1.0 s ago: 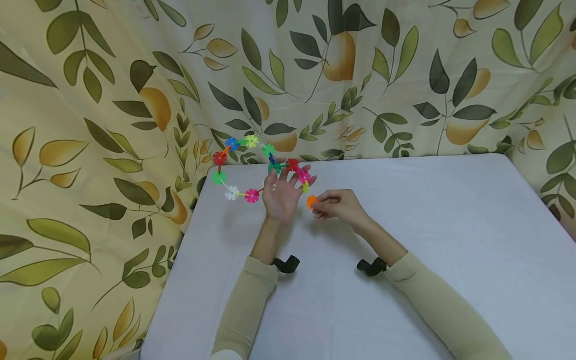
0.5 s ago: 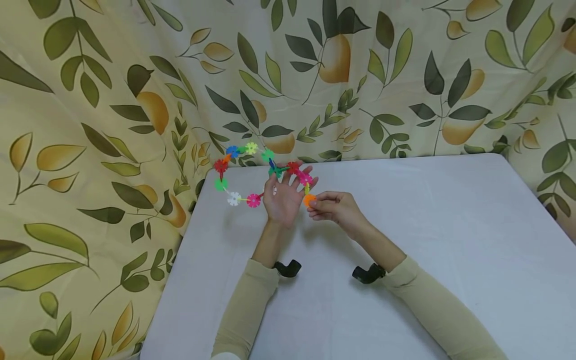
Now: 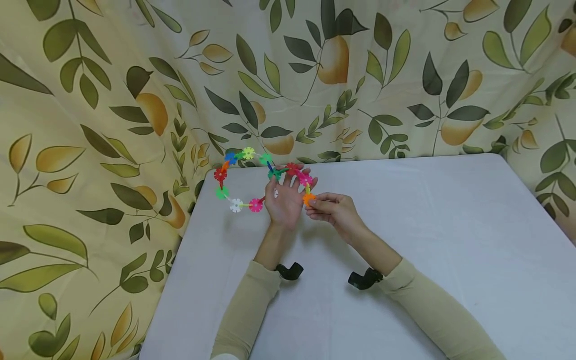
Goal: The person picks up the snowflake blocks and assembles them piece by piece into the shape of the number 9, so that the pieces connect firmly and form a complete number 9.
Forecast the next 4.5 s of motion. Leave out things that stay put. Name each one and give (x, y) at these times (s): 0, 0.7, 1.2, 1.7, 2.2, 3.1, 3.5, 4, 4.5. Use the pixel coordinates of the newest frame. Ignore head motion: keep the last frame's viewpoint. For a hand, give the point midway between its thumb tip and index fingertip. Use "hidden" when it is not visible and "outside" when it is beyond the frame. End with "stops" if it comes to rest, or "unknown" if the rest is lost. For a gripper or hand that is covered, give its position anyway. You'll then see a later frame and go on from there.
orange snowflake block: (309, 199) (303, 197) (297, 195) (301, 196) (300, 192) (306, 191) (308, 192) stops

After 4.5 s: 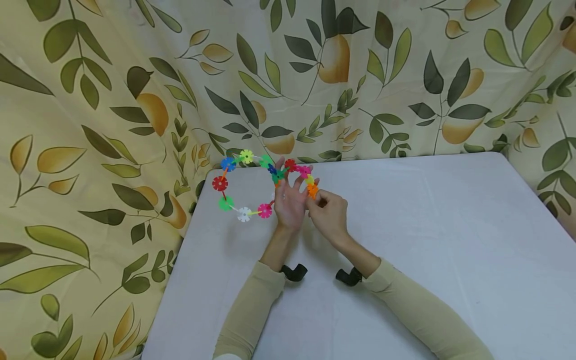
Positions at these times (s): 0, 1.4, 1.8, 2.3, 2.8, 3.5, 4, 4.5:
multicolored snowflake block assembly: (261, 184) (265, 174) (280, 173) (300, 179) (296, 178) (320, 180) (329, 179) (332, 179)
orange snowflake block: (312, 189) (306, 199) (310, 209) (322, 228) (320, 224) (321, 236) (321, 234) (329, 229)
orange snowflake block: (312, 196) (298, 204) (301, 212) (313, 232) (310, 227) (311, 236) (311, 232) (320, 228)
left hand: (294, 169) (298, 169) (315, 173) (329, 187) (323, 181) (337, 192) (343, 190) (336, 183)
right hand: (322, 204) (319, 204) (346, 183) (353, 180) (353, 177) (360, 158) (365, 156) (365, 157)

